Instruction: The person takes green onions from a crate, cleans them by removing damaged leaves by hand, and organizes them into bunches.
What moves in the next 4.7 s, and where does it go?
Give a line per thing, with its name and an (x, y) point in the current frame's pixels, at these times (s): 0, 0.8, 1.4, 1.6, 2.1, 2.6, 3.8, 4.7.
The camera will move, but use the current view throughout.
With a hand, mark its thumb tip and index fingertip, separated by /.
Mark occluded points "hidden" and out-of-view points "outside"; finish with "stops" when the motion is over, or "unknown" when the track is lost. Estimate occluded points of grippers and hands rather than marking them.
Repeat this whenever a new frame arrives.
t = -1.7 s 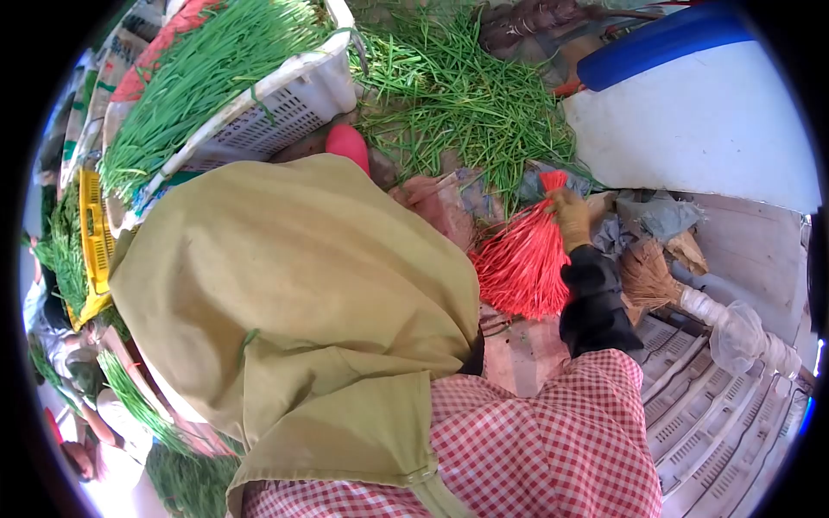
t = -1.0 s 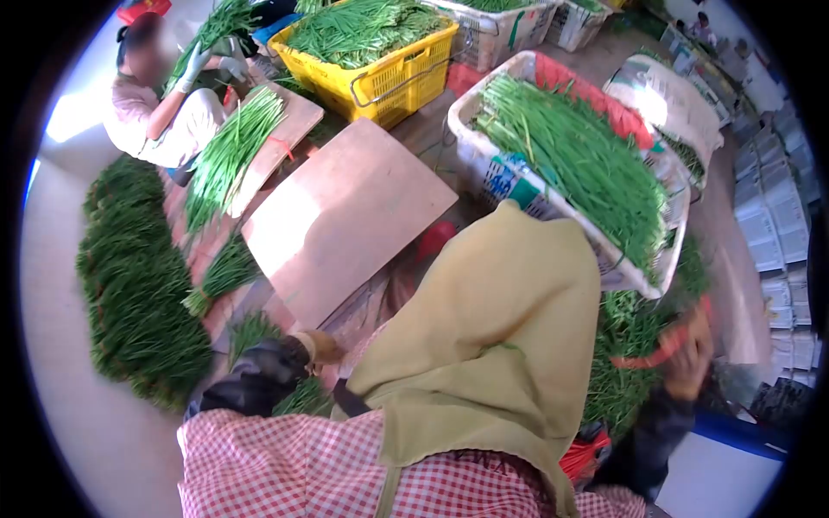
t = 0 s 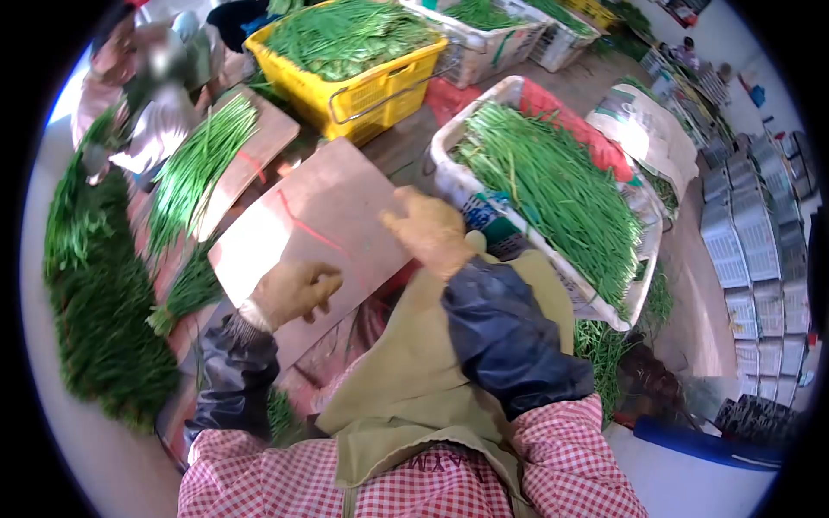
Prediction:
bunch of green onions: (544, 181) (527, 152) (537, 145) (533, 144) (581, 138) (641, 191) (668, 312) (637, 424)
left hand: (340, 281)/(336, 278) (477, 148)/(482, 153) (486, 96)/(498, 106) (490, 89)/(504, 97) (602, 106)/(602, 99) (672, 120)/(652, 103) (691, 273)/(689, 265) (599, 431)/(590, 418)
right hand: (387, 216)/(406, 200) (550, 157)/(547, 144) (543, 170)/(554, 149) (547, 168)/(563, 136) (570, 127)/(596, 105) (687, 175)/(692, 166) (675, 316)/(651, 290) (645, 482)/(647, 482)

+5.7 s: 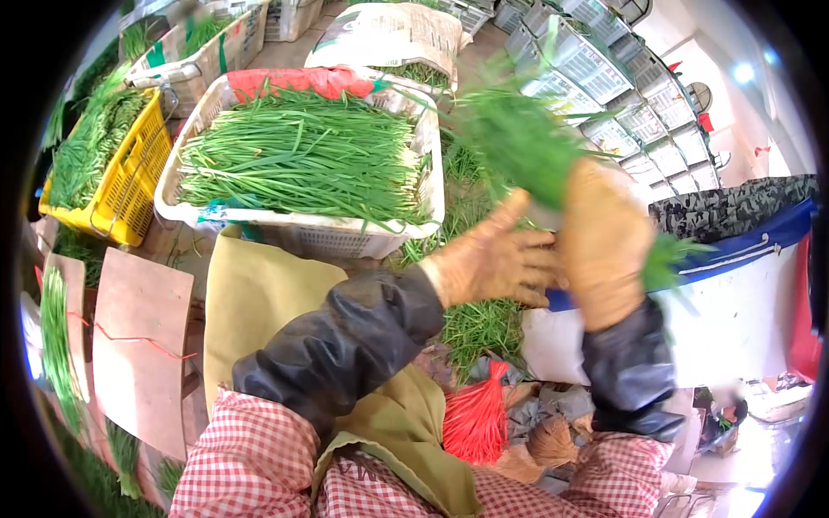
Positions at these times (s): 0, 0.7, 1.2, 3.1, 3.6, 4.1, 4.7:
bunch of green onions: (544, 162) (366, 284) (369, 288) (344, 339) (305, 342) (306, 337) (418, 324)
left hand: (509, 193)/(550, 239) (375, 290)/(401, 289) (377, 289)/(394, 291) (230, 316)/(253, 278) (203, 346)/(215, 304) (214, 369)/(214, 320) (315, 381)/(309, 365)
right hand: (578, 191)/(582, 185) (424, 336)/(400, 341) (470, 252)/(446, 265) (457, 408)/(457, 417) (502, 297)/(513, 291) (455, 255)/(458, 260) (532, 280)/(516, 269)

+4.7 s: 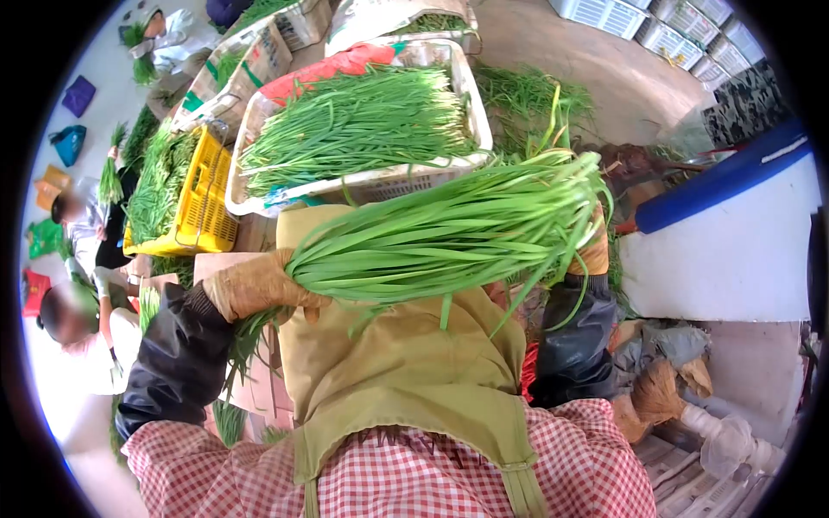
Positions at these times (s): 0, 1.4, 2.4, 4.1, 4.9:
bunch of green onions: (434, 240) (379, 298) (388, 276) (401, 293) (410, 282)
left hand: (324, 302)/(327, 292) (310, 365)/(303, 325) (324, 350)/(322, 321) (318, 343)/(330, 303) (343, 347)/(344, 358)
right hand: (585, 182)/(564, 173) (452, 240)/(450, 230) (553, 176)/(562, 173) (481, 221)/(492, 222) (561, 267)/(556, 271)

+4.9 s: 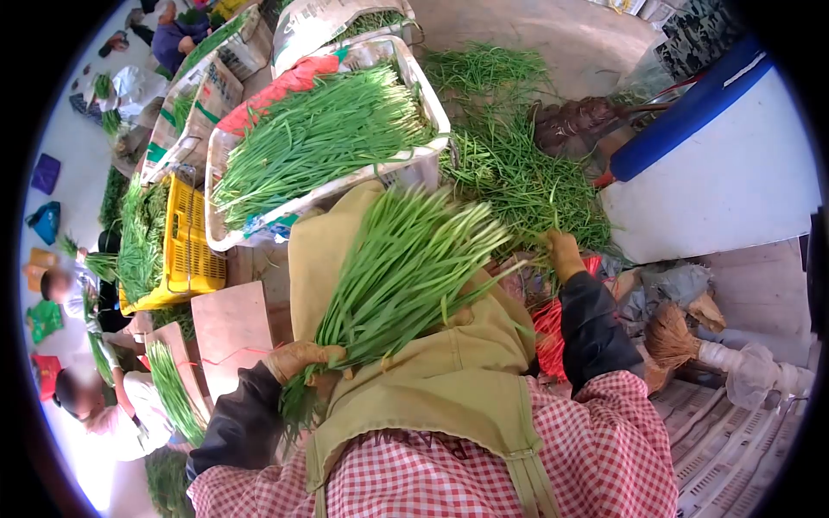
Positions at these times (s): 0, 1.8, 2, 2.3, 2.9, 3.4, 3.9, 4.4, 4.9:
bunch of green onions: (395, 278) (379, 280) (384, 280) (387, 275) (371, 261) (368, 259) (370, 258) (357, 257) (322, 290)
left hand: (344, 355)/(348, 366) (325, 366)/(332, 337) (323, 367)/(333, 342) (323, 364)/(331, 338) (304, 319)/(330, 346) (298, 323)/(335, 332) (299, 318)/(324, 324) (286, 306)/(306, 320) (258, 338)/(285, 360)
right hand: (546, 231)/(542, 236) (431, 180)/(421, 189) (522, 168)/(525, 162) (461, 169)/(462, 178) (459, 151)/(450, 161) (438, 215)/(442, 203) (474, 190)/(470, 193) (511, 220)/(508, 218) (419, 206)/(415, 209)

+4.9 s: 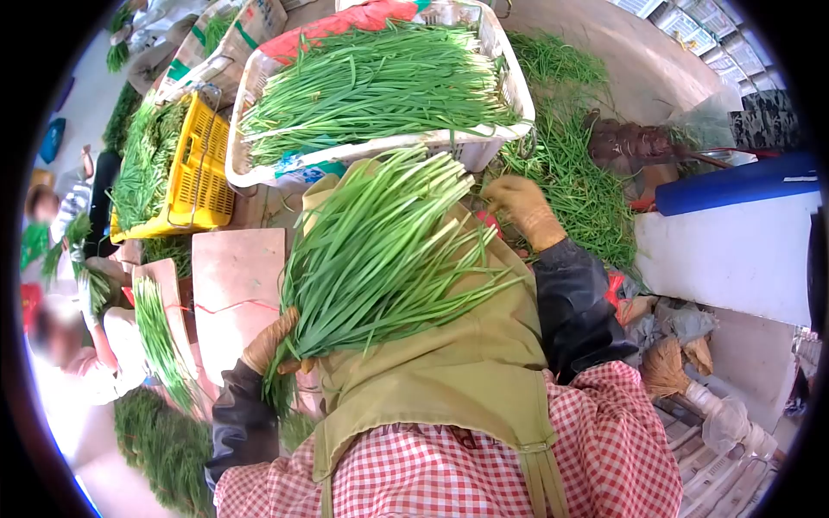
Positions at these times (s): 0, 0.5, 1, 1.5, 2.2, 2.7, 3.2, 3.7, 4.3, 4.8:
bunch of green onions: (376, 259) (394, 249) (399, 245) (401, 251) (396, 247) (391, 234) (388, 237) (388, 235) (390, 235) (382, 231)
left hand: (289, 305)/(316, 333) (322, 307)/(343, 316) (319, 295)/(347, 314) (341, 323)/(351, 316) (325, 321)/(341, 328) (311, 301)/(331, 307) (310, 298)/(331, 314) (313, 295)/(330, 316) (313, 293)/(329, 297) (315, 286)/(336, 303)
right hand: (498, 191)/(490, 192) (460, 196)/(475, 188) (578, 152)/(574, 148) (436, 162)/(454, 163) (534, 181)/(521, 199) (570, 192)/(547, 215) (532, 199)/(533, 206) (525, 167)/(532, 158) (580, 130)/(564, 120) (450, 207)/(459, 201)

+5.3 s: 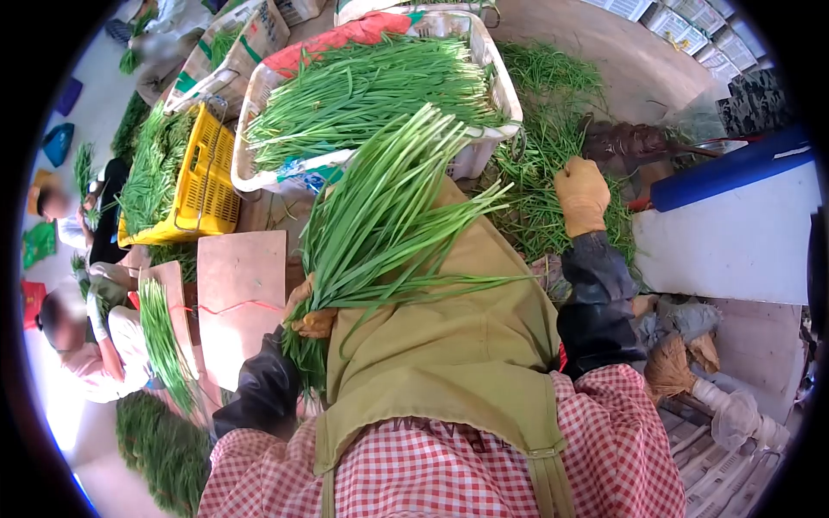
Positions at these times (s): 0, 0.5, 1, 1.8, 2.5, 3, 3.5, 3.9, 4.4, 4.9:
bunch of green onions: (382, 220) (369, 222) (381, 223) (374, 235) (377, 235) (373, 231) (377, 232) (369, 243) stops
left hand: (310, 273)/(329, 293) (310, 276)/(334, 292) (309, 276)/(325, 296) (301, 290)/(319, 307) (305, 288)/(326, 304) (306, 287)/(321, 303) (306, 288)/(322, 301) (297, 302)/(317, 322) (298, 301)/(318, 321) (296, 303)/(318, 315)
right hand: (560, 168)/(565, 166) (407, 255)/(413, 248) (509, 133)/(500, 126) (488, 137)/(488, 140) (494, 166)/(495, 159) (449, 160)/(440, 168) (511, 144)/(518, 146) (452, 193)/(459, 187) (468, 136)/(465, 146) (529, 152)/(536, 159)

